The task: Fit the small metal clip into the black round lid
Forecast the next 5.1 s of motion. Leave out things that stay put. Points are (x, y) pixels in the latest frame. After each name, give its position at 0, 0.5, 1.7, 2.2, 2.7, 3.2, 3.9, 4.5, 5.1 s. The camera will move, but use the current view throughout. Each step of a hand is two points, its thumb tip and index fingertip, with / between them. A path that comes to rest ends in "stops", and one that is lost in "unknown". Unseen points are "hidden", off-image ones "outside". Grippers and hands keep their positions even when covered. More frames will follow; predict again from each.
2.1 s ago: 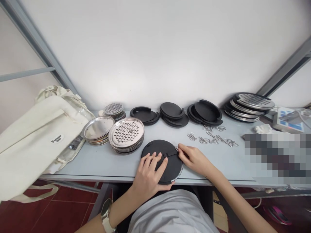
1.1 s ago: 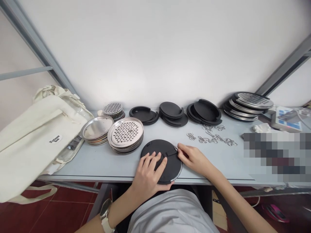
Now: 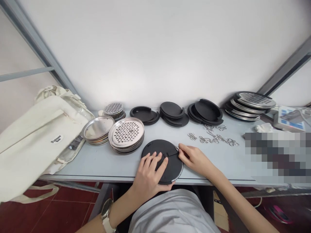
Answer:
right hand: (179, 151)/(183, 157) (179, 152)/(182, 157) (179, 152)/(183, 156) (179, 151)/(183, 156) (179, 152)/(184, 157) (180, 151)/(183, 157) (180, 151)/(181, 157) (178, 150)/(180, 156) (180, 147)/(179, 150)

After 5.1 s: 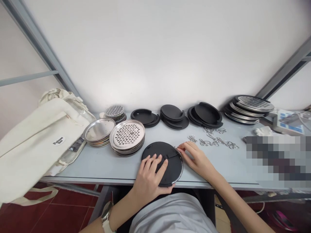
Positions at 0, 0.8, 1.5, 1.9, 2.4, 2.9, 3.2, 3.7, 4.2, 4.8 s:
right hand: (181, 150)/(179, 153) (179, 153)/(173, 150) (179, 155)/(177, 153) (179, 155)/(176, 153) (179, 155)/(177, 153) (180, 155)/(180, 156) (180, 154)/(176, 153) (181, 151)/(175, 151) (180, 151)/(175, 152) (179, 153)/(173, 149)

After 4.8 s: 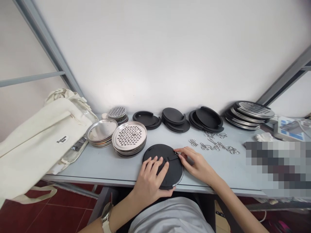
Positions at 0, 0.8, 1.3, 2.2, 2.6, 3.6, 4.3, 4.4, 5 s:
right hand: (180, 156)/(174, 152) (180, 158)/(179, 157) (180, 158)/(178, 156) (182, 152)/(181, 154) (180, 153)/(180, 155) (179, 155)/(173, 152) (179, 157)/(176, 154) (179, 157)/(176, 154) (179, 152)/(179, 153)

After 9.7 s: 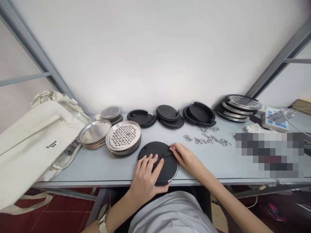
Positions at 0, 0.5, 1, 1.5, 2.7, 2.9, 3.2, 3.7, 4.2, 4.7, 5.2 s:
right hand: (172, 150)/(170, 152) (172, 150)/(171, 153) (172, 150)/(172, 155) (175, 147)/(174, 146) (174, 150)/(172, 151) (173, 149)/(172, 151) (174, 149)/(172, 149) (174, 149)/(170, 148) (174, 149)/(169, 148) (174, 150)/(169, 149) (174, 154)/(171, 152)

